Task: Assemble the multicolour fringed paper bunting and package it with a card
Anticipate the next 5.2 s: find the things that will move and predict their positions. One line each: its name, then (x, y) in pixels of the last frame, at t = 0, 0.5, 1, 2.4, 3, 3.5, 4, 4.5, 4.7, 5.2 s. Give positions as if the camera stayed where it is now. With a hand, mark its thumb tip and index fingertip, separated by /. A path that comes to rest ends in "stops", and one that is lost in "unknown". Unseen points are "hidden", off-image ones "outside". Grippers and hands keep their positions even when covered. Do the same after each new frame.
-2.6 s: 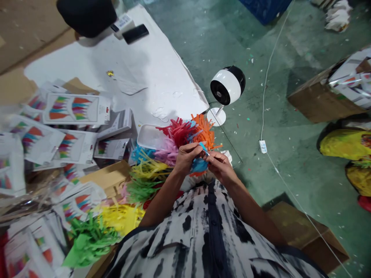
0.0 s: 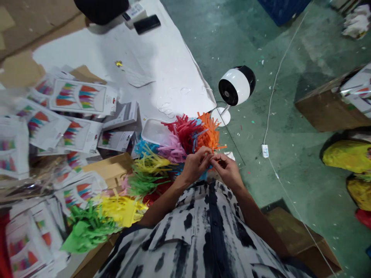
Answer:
red paper tassel: hidden hidden (183, 129) (208, 162) (207, 162) (205, 165) (204, 170) (204, 173) (202, 176) (201, 184)
blue ribbon with white tip: (212, 158) (211, 163) (209, 164) (218, 157) (219, 155) (217, 158) (218, 158) (215, 161) (212, 161) (211, 165)
left hand: (214, 156)/(212, 155) (200, 162)/(200, 163) (188, 145)/(189, 145) (217, 148)/(214, 148) (214, 150)/(213, 153) (216, 155)/(213, 158) (218, 159)/(215, 159) (217, 158)/(217, 161) (214, 157)/(214, 161) (214, 176)/(210, 171)
right hand: (211, 161)/(211, 162) (211, 163)/(212, 166) (208, 165)/(209, 166) (215, 161)/(216, 163) (218, 158)/(217, 161) (217, 159)/(217, 163) (217, 160)/(216, 163) (213, 162)/(213, 158) (212, 163)/(213, 164) (216, 164)/(214, 167)

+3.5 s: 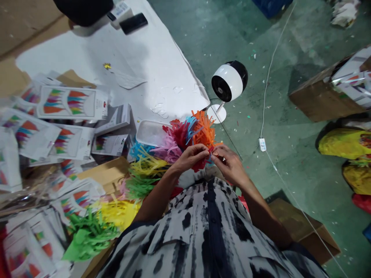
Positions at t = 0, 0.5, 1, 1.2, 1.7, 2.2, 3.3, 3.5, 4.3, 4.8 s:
red paper tassel: (201, 164) (199, 168) (200, 172) (198, 174) (198, 183) (196, 181) (197, 174) (198, 175) (187, 172) (189, 172)
pink paper tassel: hidden hidden hidden hidden hidden hidden hidden hidden (163, 152) (184, 157)
blue ribbon with white tip: (212, 155) (213, 156) (210, 158) (207, 159) (207, 163) (206, 165) (202, 163) (202, 160) (198, 171) (195, 163)
left hand: (210, 153)/(208, 156) (213, 156)/(210, 156) (211, 156)/(212, 159) (209, 155)/(209, 159) (210, 173)/(207, 169) (204, 170)/(201, 170) (195, 160)/(195, 160) (201, 162)/(201, 164) (185, 155)/(186, 157) (183, 152)/(182, 151)
right hand: (212, 156)/(212, 160) (212, 157)/(211, 160) (208, 160)/(208, 155) (207, 160)/(209, 162) (211, 162)/(210, 165) (209, 159)/(208, 164) (201, 165)/(201, 164) (203, 165)/(203, 167) (201, 171)/(201, 176) (195, 165)/(195, 166)

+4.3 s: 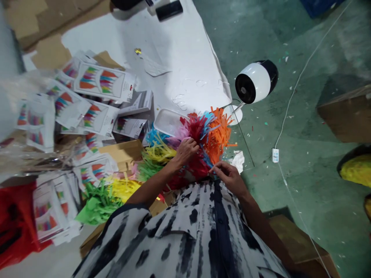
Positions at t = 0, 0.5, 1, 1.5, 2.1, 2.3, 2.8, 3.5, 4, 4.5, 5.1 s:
red paper tassel: (199, 166) (203, 165) (203, 174) (202, 171) (205, 169) (205, 169) hidden hidden hidden hidden (201, 170)
pink paper tassel: (177, 142) (200, 150) (202, 161) (204, 155) (209, 153) (209, 153) (206, 159) (209, 164) (204, 167) (201, 169) (192, 174)
blue ribbon with white tip: (211, 167) (211, 158) (209, 155) (209, 155) (214, 155) (214, 155) (216, 156) (217, 158) (219, 161) (215, 163) (210, 168)
left hand: (198, 149)/(198, 152) (200, 145)/(199, 143) (210, 148)/(208, 146) (211, 149)/(207, 148) (213, 151)/(210, 148) (212, 152)/(210, 149) (214, 157)/(215, 147) (214, 158)/(216, 156) (217, 161)/(219, 158) (215, 175)/(216, 164) (182, 158)/(183, 158)
right hand: (215, 168)/(212, 172) (210, 160)/(209, 162) (207, 159)/(207, 163) (208, 157)/(208, 160) (214, 154)/(214, 159) (215, 154)/(215, 160) (215, 155)/(215, 159) (215, 158)/(216, 161) (215, 161)/(216, 162) (217, 162)/(217, 163) (212, 170)/(213, 173)

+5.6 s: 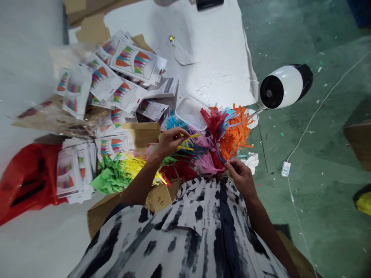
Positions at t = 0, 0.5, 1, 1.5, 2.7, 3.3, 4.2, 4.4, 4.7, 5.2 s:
yellow paper tassel: (184, 141) (220, 157) (217, 159) (215, 159) (219, 157) (223, 159) (217, 161) (213, 168) (218, 167) (201, 163)
blue ribbon with white tip: (224, 162) (224, 161) (223, 157) (225, 156) (228, 152) (228, 154) (229, 153) (227, 154) (230, 154) (223, 153)
left hand: (188, 137)/(189, 137) (224, 154)/(220, 153) (228, 148)/(224, 147) (226, 146)/(224, 145) (226, 148)/(222, 149) (227, 154)/(224, 154) (225, 143)/(223, 145) (227, 147)/(225, 148) (232, 158)/(229, 149) (187, 162)/(189, 162)
right hand: (226, 164)/(226, 168) (221, 163)/(220, 166) (221, 159)/(221, 163) (223, 159)/(222, 164) (228, 154)/(227, 158) (229, 154)/(229, 160) (228, 154)/(230, 154) (227, 154)/(227, 154) (231, 153)/(231, 156) (226, 157)/(228, 160)

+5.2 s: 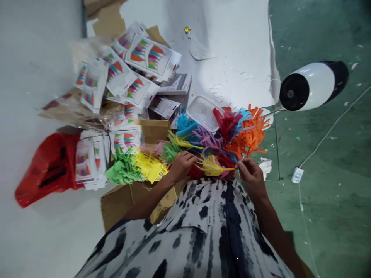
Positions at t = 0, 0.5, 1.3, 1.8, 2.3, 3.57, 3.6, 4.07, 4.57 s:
yellow paper tassel: (211, 166) (212, 168) (237, 179) (231, 183) (231, 174) (233, 172) (233, 172) (227, 176) hidden
green paper tassel: (172, 154) (179, 154) (236, 168) (230, 172) (230, 158) (244, 160) (244, 160) (237, 167) (216, 159)
blue ribbon with white tip: (235, 158) (234, 158) (242, 162) (245, 162) (244, 159) (249, 160) (249, 160) (246, 161) (244, 167)
left hand: (196, 163)/(198, 162) (188, 155)/(191, 154) (248, 158)/(244, 155) (244, 156)/(244, 154) (238, 150)/(237, 149) (245, 161)/(245, 155) (246, 160)/(245, 155) (251, 156)/(250, 155) (240, 177)/(244, 177)
right hand: (239, 163)/(240, 165) (235, 164)/(235, 167) (240, 167)/(240, 170) (243, 166)/(242, 171) (239, 163)/(238, 166) (247, 160)/(245, 161) (247, 160)/(245, 161) (244, 161)/(241, 162) (249, 167)/(245, 169)

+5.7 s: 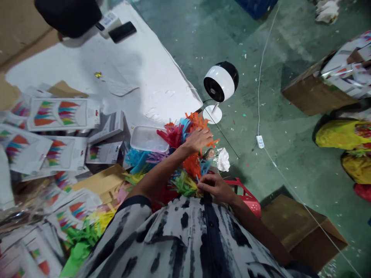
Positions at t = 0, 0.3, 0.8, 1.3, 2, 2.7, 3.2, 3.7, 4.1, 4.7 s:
green paper tassel: (182, 185) (183, 184) (187, 175) hidden hidden hidden (188, 179) stops
orange paper tassel: (200, 131) (196, 137) (200, 149) (198, 158) (199, 160) (197, 163) (193, 166) (193, 167) (196, 167) (198, 172)
blue ribbon with white tip: (198, 178) (199, 177) (204, 159) (201, 158) (204, 161) (203, 161) stops
left hand: (211, 142)/(212, 145) (194, 130)/(191, 128) (203, 158)/(201, 155) (200, 154)/(200, 156) (201, 162)/(200, 158) (199, 157)/(199, 157) (195, 155)/(194, 159) (198, 158)/(196, 161) (200, 159)/(198, 162) (202, 163)/(200, 162)
right hand: (198, 185)/(199, 189) (199, 182)/(200, 186) (201, 165)/(201, 167) (198, 165)/(197, 168) (203, 165)/(203, 169) (200, 166)/(200, 169) (200, 168)/(201, 172) (199, 167)/(201, 172) (201, 163)/(203, 168) (199, 164)/(204, 168)

